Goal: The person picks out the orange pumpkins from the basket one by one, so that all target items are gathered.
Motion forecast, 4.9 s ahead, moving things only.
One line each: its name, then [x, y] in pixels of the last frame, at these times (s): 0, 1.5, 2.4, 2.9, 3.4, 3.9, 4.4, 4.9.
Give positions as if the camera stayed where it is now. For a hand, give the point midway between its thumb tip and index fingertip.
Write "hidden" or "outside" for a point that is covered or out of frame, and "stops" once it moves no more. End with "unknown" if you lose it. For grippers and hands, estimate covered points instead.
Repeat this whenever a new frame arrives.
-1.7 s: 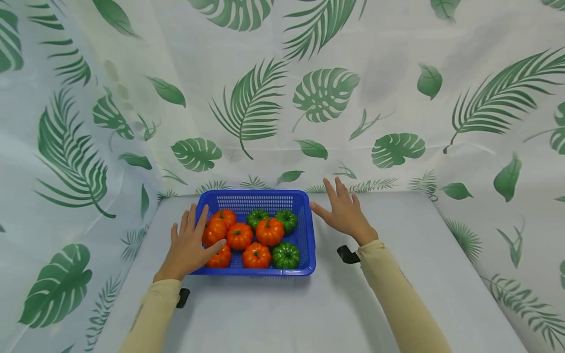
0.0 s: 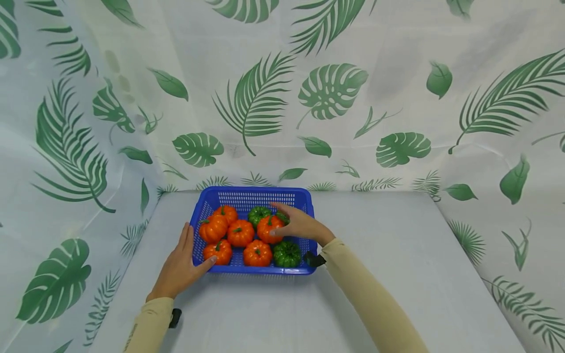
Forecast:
orange pumpkin: [270, 229] [291, 212] [328, 201] [333, 209] [330, 220] stops
right hand: [278, 217] [299, 209] [335, 199] [341, 206] [340, 216] [340, 209] [336, 196] [310, 191]

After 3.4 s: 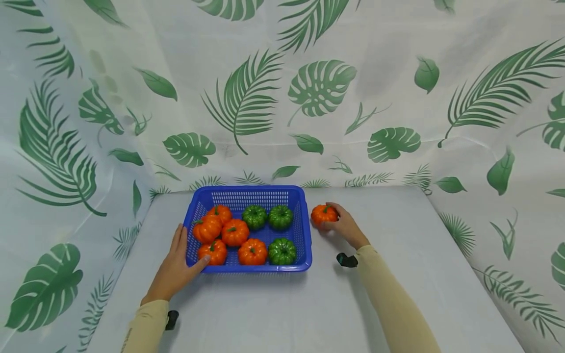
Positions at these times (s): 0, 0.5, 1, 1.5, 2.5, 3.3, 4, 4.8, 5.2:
orange pumpkin: [207, 229] [207, 229] [207, 229] [207, 229] [207, 229] [206, 229] [207, 227] [232, 215] [247, 215]
right hand: [333, 212] [334, 205] [329, 192] [303, 189] [238, 200] [214, 219] [215, 223] [240, 214] [256, 212]

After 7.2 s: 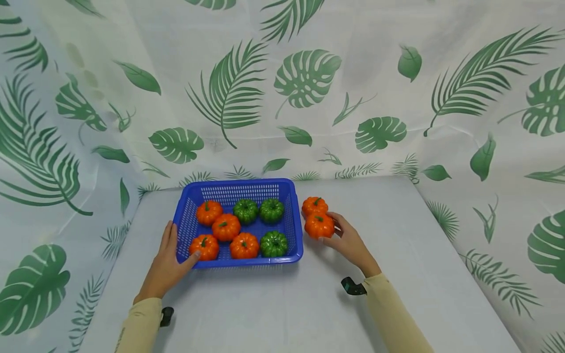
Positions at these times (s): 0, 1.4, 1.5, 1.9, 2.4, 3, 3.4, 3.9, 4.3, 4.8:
right hand: [331, 224] [333, 234] [333, 233] [333, 224] [322, 209] [289, 207] [269, 209] [255, 221] [250, 230] [249, 239]

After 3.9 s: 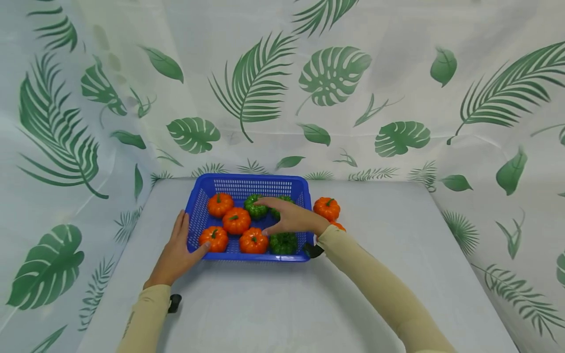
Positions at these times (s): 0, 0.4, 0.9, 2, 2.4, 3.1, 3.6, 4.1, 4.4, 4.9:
orange pumpkin: [254, 241] [254, 241] [254, 241] [254, 239] [255, 234] [272, 223] [288, 217] [306, 212] [316, 209] [334, 205]
right hand: [268, 218] [262, 227] [260, 235] [262, 237] [264, 232] [280, 222] [296, 214] [315, 210] [325, 206] [343, 203]

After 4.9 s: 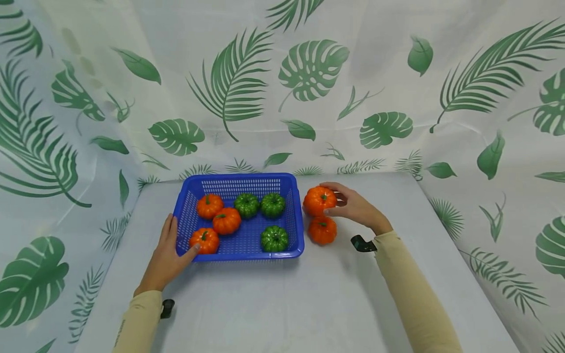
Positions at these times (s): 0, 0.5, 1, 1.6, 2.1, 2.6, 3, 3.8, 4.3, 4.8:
orange pumpkin: [320, 200] [336, 195] [344, 197] [345, 205] stops
right hand: [330, 198] [347, 192] [354, 194] [355, 201] [354, 200] [354, 188] [338, 181] [299, 179] [279, 188] [257, 197]

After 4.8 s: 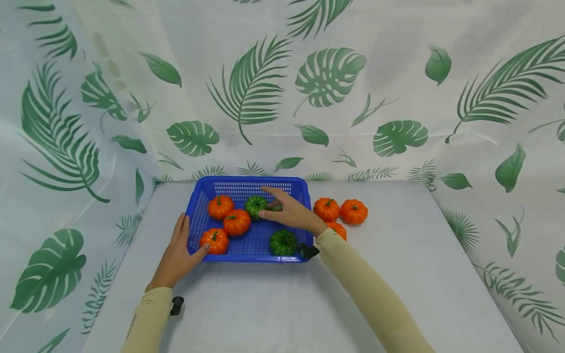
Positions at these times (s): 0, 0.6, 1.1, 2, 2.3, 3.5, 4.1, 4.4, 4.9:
orange pumpkin: [237, 223] [237, 223] [237, 223] [235, 223] [236, 221] [265, 209] [296, 208] [312, 208] [339, 216]
right hand: [269, 200] [254, 210] [244, 216] [241, 220] [243, 219] [272, 207] [303, 206] [320, 207] [346, 213]

